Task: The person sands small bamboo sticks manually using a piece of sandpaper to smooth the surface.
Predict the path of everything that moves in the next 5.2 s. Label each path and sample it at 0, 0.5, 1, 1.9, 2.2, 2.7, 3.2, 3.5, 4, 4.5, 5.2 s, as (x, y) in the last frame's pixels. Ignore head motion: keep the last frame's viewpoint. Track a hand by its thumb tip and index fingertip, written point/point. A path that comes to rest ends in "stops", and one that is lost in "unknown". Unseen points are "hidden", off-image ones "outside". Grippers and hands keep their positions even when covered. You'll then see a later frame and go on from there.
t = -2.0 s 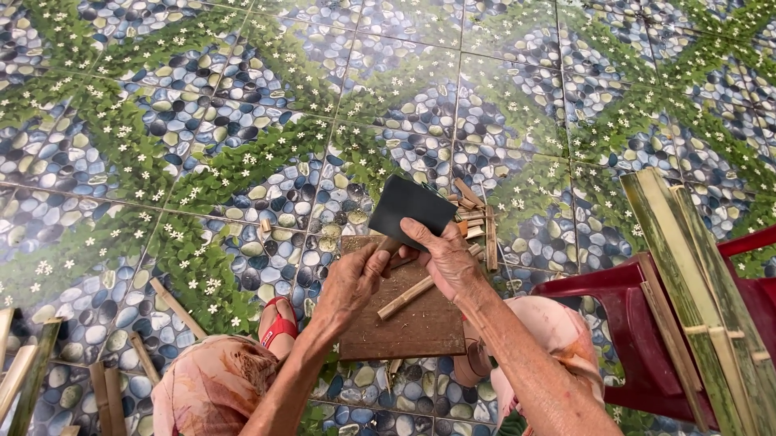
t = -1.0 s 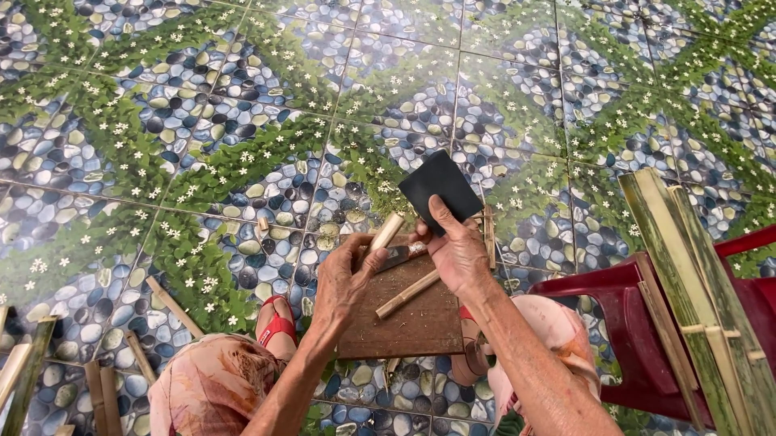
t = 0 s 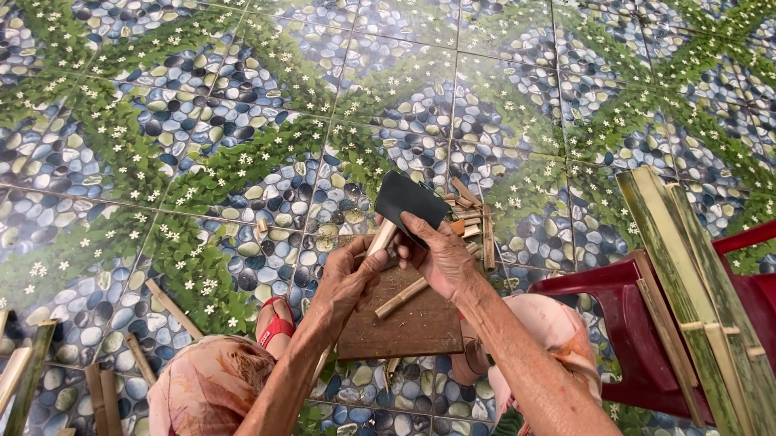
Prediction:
dark folded sandpaper: (411, 206) (413, 205) (426, 203) (413, 209) (425, 199) (435, 197) (418, 205) (413, 208) (408, 206) (410, 204) (429, 197)
left hand: (382, 248)/(385, 259) (392, 252)/(393, 263) (394, 257)/(387, 259) (390, 255)/(386, 253) (383, 246)/(389, 234) (382, 250)/(378, 232) (388, 251)/(384, 242) stops
right hand: (407, 212)/(402, 221) (409, 214)/(409, 224) (420, 212)/(421, 214) (406, 212)/(407, 223) (413, 209)/(414, 215) (429, 201)/(427, 208) (415, 214)/(415, 217) (409, 217)/(408, 213) (409, 215)/(400, 220) (409, 216)/(399, 219) (426, 204)/(422, 208)

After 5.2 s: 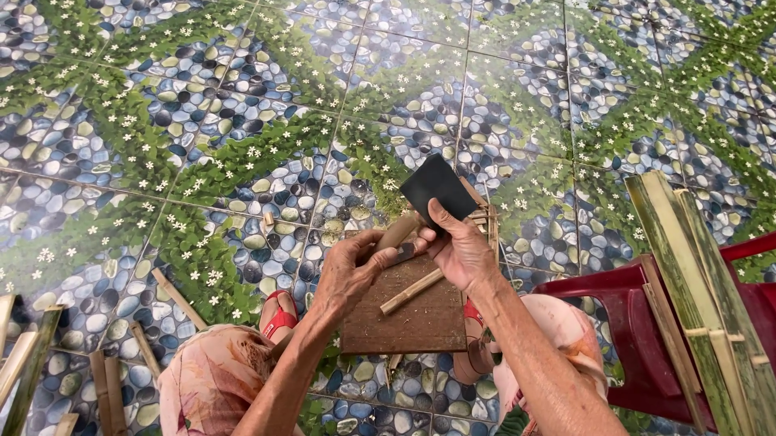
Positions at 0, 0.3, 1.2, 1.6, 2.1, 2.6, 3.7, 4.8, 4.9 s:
dark folded sandpaper: (438, 194) (424, 205) (421, 202) (418, 203) (441, 193) (421, 204) (431, 196) (423, 204) (425, 204)
right hand: (434, 200)/(430, 205) (416, 213)/(415, 218) (411, 214)/(411, 229) (407, 212)/(407, 223) (436, 200)/(434, 212) (423, 214)/(418, 217) (425, 208)/(423, 213) (405, 216)/(407, 215) (406, 213)/(406, 213)

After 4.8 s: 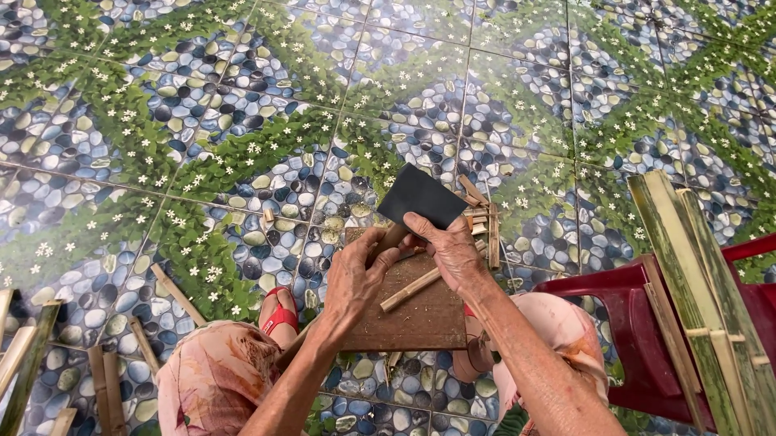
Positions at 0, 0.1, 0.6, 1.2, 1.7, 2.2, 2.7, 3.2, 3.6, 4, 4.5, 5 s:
left hand: (397, 245)/(391, 242) (397, 245)/(393, 245) (397, 246)/(393, 246) (399, 246)/(396, 243) (399, 249)/(397, 245) (382, 237)/(394, 240) (385, 240)/(394, 266) (391, 244)/(395, 270) (389, 246)/(392, 271) (384, 238)/(384, 264) (381, 236)/(387, 263) (383, 235)/(382, 257)
right hand: (404, 214)/(406, 213) (404, 211)/(405, 211) (404, 212)/(404, 212) (410, 213)/(408, 215) (410, 219)/(408, 215) (432, 196)/(425, 206) (420, 207)/(415, 207) (421, 213)/(413, 211) (421, 216)/(412, 217) (418, 217)/(412, 212) (411, 213)/(407, 211) (411, 207)/(406, 210)

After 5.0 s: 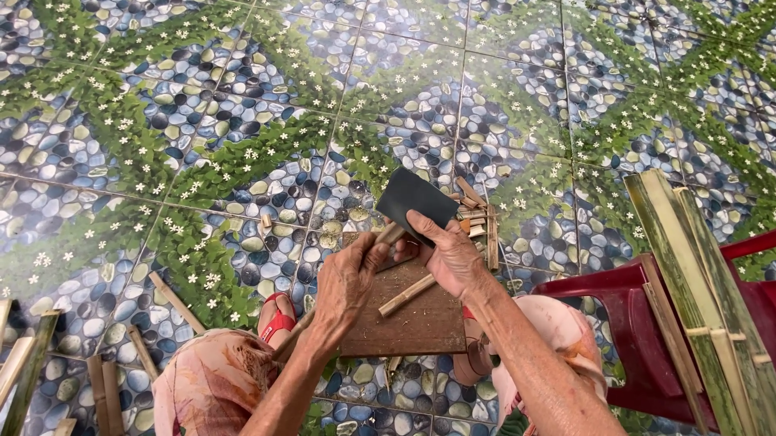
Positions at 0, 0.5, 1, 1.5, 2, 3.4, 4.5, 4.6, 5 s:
dark folded sandpaper: (417, 205) (420, 202) (417, 205) (418, 200) (414, 204) (362, 288) (375, 283) (390, 270) (430, 207)
flat brown bamboo strip: (387, 237) (391, 235) (396, 241) (391, 233) (391, 242) (333, 253) (353, 255) (348, 253) (399, 244)
left hand: (383, 240)/(382, 261) (385, 245)/(378, 255) (390, 246)/(390, 273) (381, 238)/(389, 257) (376, 239)/(393, 268) (292, 208)/(293, 192) (334, 223)/(342, 218) (327, 220)/(337, 217) (404, 249)/(407, 257)
right hand: (410, 211)/(405, 214) (417, 213)/(405, 214) (421, 215)/(403, 220) (418, 211)/(404, 212) (414, 217)/(413, 221) (368, 301)/(382, 304) (378, 296)/(383, 292) (393, 280)/(390, 275) (426, 223)/(424, 216)

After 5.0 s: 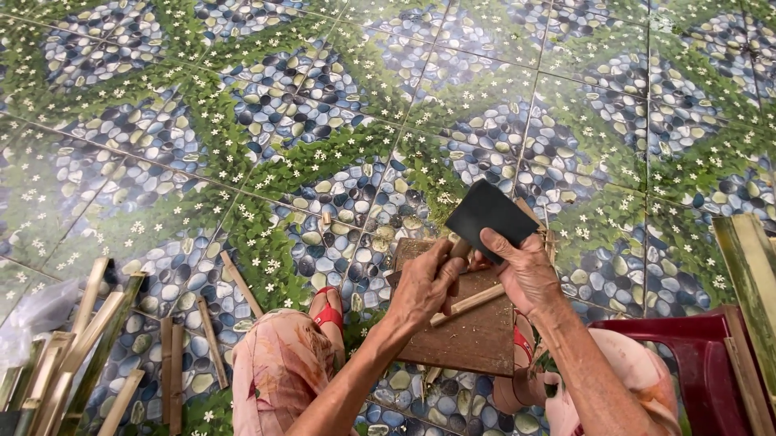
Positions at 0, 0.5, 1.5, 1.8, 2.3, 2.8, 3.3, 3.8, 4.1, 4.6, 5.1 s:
dark folded sandpaper: (491, 220) (488, 221) (476, 219) (475, 223) (475, 224) (476, 222) (476, 222) (477, 220) (473, 216) (480, 214) (477, 219)
flat brown bamboo strip: (458, 252) (459, 253) (453, 257) (449, 254) (446, 255) (443, 250) (446, 252) (450, 250) (453, 253) (457, 255) (442, 250)
left hand: (463, 257)/(465, 266) (458, 256)/(465, 247) (455, 259)/(457, 271) (448, 254)/(456, 271) (449, 253)/(456, 268) (442, 247)/(452, 261) (445, 251)/(454, 266) (446, 251)/(454, 268) (451, 254)/(456, 271) (457, 260)/(455, 270) (448, 253)/(445, 254)
right hand: (486, 235)/(484, 228) (482, 235)/(481, 223) (471, 232)/(468, 234) (469, 233)/(465, 234) (469, 232)/(465, 234) (470, 233)/(466, 233) (469, 234)/(464, 235) (471, 235)/(466, 236) (471, 229)/(464, 236) (475, 224)/(468, 233) (463, 225)/(464, 234)

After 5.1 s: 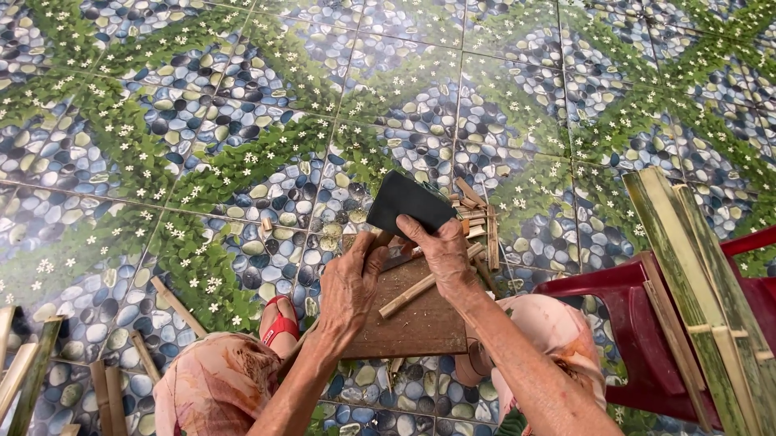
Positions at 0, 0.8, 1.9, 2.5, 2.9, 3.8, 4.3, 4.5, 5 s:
dark folded sandpaper: (411, 207) (413, 204) (405, 222) (407, 217) (410, 218) (407, 215) (419, 205) (421, 205) (427, 203)
flat brown bamboo strip: (378, 243) (358, 304) (382, 255) (385, 249) (386, 250) (392, 247) (396, 246) (379, 235) (373, 241)
left hand: (384, 246)/(382, 247) (378, 239)/(378, 234) (382, 253)/(396, 264) (385, 246)/(397, 265) (386, 245)/(396, 267) (389, 246)/(396, 268) (383, 246)/(388, 278) (379, 243)/(387, 240) (384, 249)/(382, 259)
right hand: (397, 215)/(400, 224) (403, 220)/(400, 218) (405, 233)/(400, 239) (413, 229)/(405, 229) (412, 233)/(406, 231) (404, 222)/(401, 235) (416, 213)/(414, 230) (417, 212)/(417, 223) (419, 211)/(420, 213)

